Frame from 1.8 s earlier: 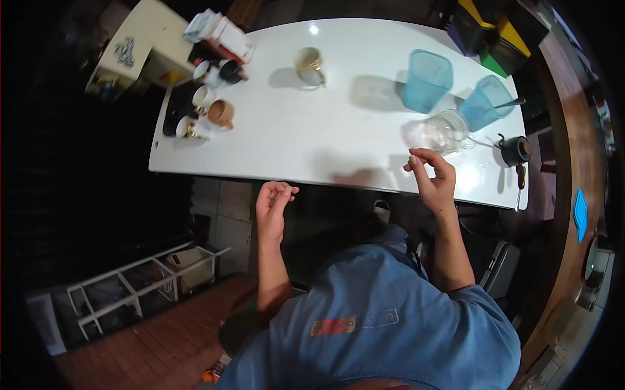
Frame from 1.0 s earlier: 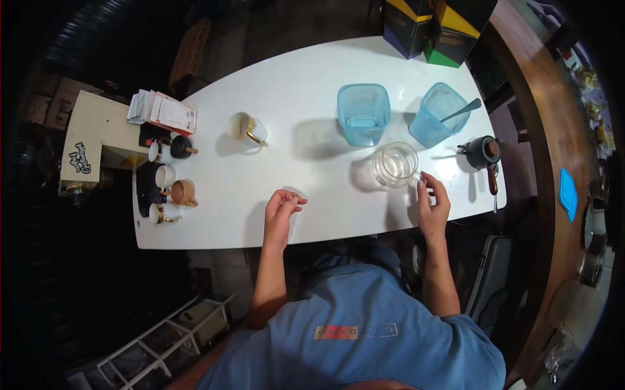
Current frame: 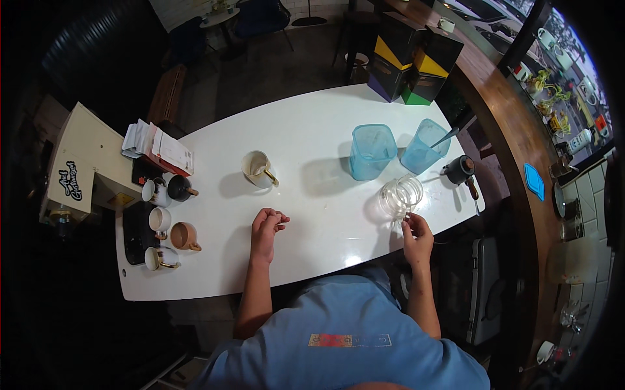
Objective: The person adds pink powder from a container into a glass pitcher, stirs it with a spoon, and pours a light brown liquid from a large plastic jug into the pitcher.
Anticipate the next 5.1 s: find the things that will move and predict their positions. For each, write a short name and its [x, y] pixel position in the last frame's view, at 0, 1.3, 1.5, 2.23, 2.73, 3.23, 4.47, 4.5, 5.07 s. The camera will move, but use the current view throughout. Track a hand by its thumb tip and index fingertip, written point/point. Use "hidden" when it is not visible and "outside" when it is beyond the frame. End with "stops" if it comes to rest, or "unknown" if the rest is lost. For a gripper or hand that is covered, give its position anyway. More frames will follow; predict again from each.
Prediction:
clear glass pitcher: [400, 196] [396, 202] [396, 202] [396, 202] [396, 202] [394, 202] [330, 224] [329, 225] [348, 210]
blue plastic container with pink powder: [426, 147] [426, 147] [426, 147] [422, 146] [421, 145] [419, 145] [419, 180] [418, 183] [422, 174]
large metal spoon: [442, 139] [442, 139] [442, 139] [437, 145] [436, 143] [433, 144] [437, 183] [437, 186] [441, 174]
left hand: [276, 213]/[276, 214] [326, 202]/[324, 205] [330, 207]/[332, 214] [328, 208]/[330, 213] [359, 205]/[359, 207] [393, 220]/[394, 226] [321, 241]/[317, 248] [319, 242]/[314, 250] [337, 231]/[334, 237]
right hand: [405, 220]/[410, 212] [432, 194]/[432, 190] [427, 189]/[426, 183] [433, 141]/[445, 126] [431, 145]/[439, 129] [430, 145]/[437, 131] [446, 178]/[444, 168] [445, 181]/[444, 170] [447, 169]/[447, 157]

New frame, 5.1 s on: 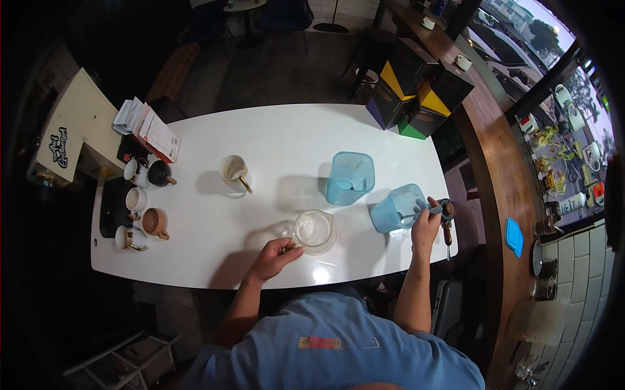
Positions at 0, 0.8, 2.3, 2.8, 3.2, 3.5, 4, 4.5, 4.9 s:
clear glass pitcher: [314, 231] [333, 230] [337, 233] [337, 231] [338, 232] [337, 230] [337, 230] [335, 227] [341, 226]
large metal spoon: [418, 213] [411, 213] [411, 212] [410, 204] [410, 204] [406, 206] [404, 208] [409, 208] [428, 208]
left hand: [300, 249]/[296, 254] [321, 245]/[317, 252] [324, 244]/[315, 255] [322, 244]/[311, 254] [322, 244]/[310, 253] [318, 243]/[310, 252] [316, 243]/[312, 251] [316, 241]/[312, 248] [322, 239]/[317, 247]
right hand: [425, 208]/[429, 196] [424, 205]/[428, 192] [415, 204]/[415, 201] [417, 203]/[419, 200] [419, 203]/[420, 200] [412, 207]/[415, 201] [410, 211]/[413, 205] [423, 205]/[422, 205] [466, 208]/[457, 207]

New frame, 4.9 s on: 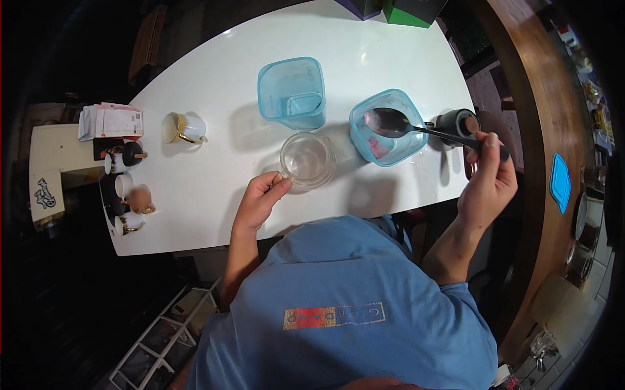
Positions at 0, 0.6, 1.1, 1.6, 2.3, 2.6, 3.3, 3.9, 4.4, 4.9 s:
clear glass pitcher: [308, 160] [311, 164] [298, 171] [301, 163] [299, 163] [300, 163] [313, 161] [304, 163] [296, 162] [294, 162]
large metal spoon: [425, 131] [413, 138] [397, 134] [373, 140] [377, 140] [386, 138] [429, 126] [434, 121] [389, 133] [378, 138]
left hand: [286, 180]/[282, 191] [296, 187]/[281, 201] [281, 194]/[274, 205] [281, 185]/[272, 196] [279, 185]/[276, 194] [280, 185]/[276, 195] [296, 182]/[282, 194] [291, 188]/[279, 199] [280, 187]/[273, 197] unknown
right hand: [493, 136]/[479, 131] [479, 220]/[472, 198] [412, 132]/[415, 127] [392, 155]/[392, 138] [396, 146]/[398, 132] [407, 127]/[409, 122] [514, 153]/[497, 139] [508, 167]/[493, 151] [409, 126]/[413, 128] [396, 131]/[401, 133]

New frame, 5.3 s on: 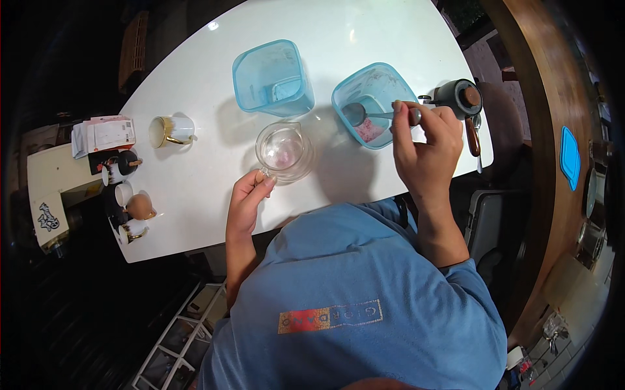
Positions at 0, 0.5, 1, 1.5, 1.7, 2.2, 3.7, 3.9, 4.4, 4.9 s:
clear glass pitcher: [284, 151] [288, 150] [304, 151] [292, 161] [293, 162] [295, 170] [292, 169] [285, 170] [281, 172] [290, 168]
large metal spoon: [376, 116] [414, 108] [353, 159] [401, 110] [394, 116] [398, 111] stops
black gooseneck kettle: [458, 98] [458, 98] [458, 98] [458, 98] [458, 98] [458, 98] [474, 86] [398, 62] [333, 55] [331, 61]
left hand: [271, 176]/[264, 190] [271, 177]/[266, 187] [287, 177]/[282, 188] [278, 195]/[270, 202] [278, 196]/[272, 203] [280, 199]/[267, 208] [265, 189]/[265, 205] [261, 190]/[265, 204] [264, 193]/[268, 208] [272, 189]/[277, 204]
right hand: [395, 108]/[399, 109] [481, 108]/[470, 104] [404, 217]/[410, 199] [452, 114]/[447, 106] [413, 99]/[420, 85] [490, 118]/[505, 116] [536, 176]/[508, 144] [483, 142]/[456, 119] [411, 108]/[395, 88] [405, 109]/[391, 92]

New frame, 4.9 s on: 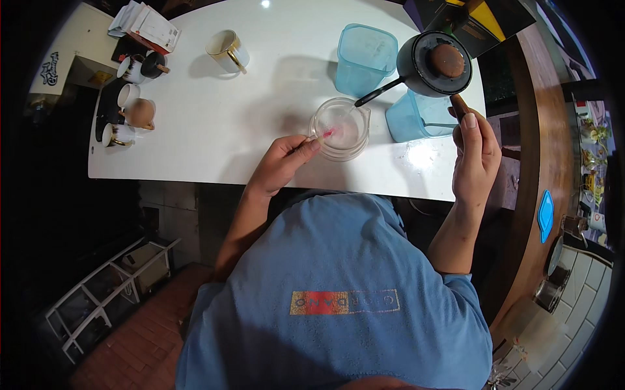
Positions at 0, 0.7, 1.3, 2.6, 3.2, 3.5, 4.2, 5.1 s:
clear glass pitcher: [341, 129] [352, 139] [343, 141] [386, 191] [411, 177] [423, 182] [398, 169] [388, 168]
black gooseneck kettle: [435, 64] [443, 72] [458, 90] [508, 204] [519, 191] [520, 187] [470, 158] [465, 156]
left hand: [315, 140]/[310, 157] [326, 148]/[320, 164] [317, 150]/[312, 164] [367, 195]/[353, 207] [393, 187]/[387, 198] [406, 189]/[396, 202] [383, 180]/[375, 194] [368, 174]/[363, 188]
right hand: [469, 114]/[456, 104] [474, 121]/[462, 111] [484, 146]/[474, 134] [501, 256]/[496, 241] [517, 239]/[511, 226] [520, 230]/[513, 218] [483, 183]/[469, 180] [471, 187]/[471, 196]

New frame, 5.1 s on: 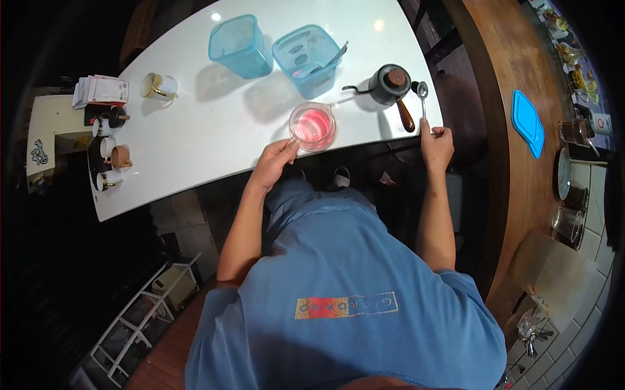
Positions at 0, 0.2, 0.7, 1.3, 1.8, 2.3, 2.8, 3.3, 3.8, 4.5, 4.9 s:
slim metal stirring spoon: [423, 100] [429, 107] [452, 93] [308, 109] [304, 113] [299, 112] [297, 117] [302, 107] [301, 107] [300, 122] [305, 119]
left hand: [294, 140]/[296, 154] [294, 139]/[295, 152] [293, 130]/[284, 142] [286, 130]/[290, 127] stops
right hand: [428, 117]/[436, 128] [433, 124]/[439, 133] [482, 140]/[460, 133] [322, 119]/[323, 110] [314, 119]/[313, 111] [309, 116]/[310, 107] [309, 118]/[312, 115] [314, 111]/[320, 108] [311, 108]/[316, 106] [312, 119]/[317, 117] [315, 116]/[320, 114]

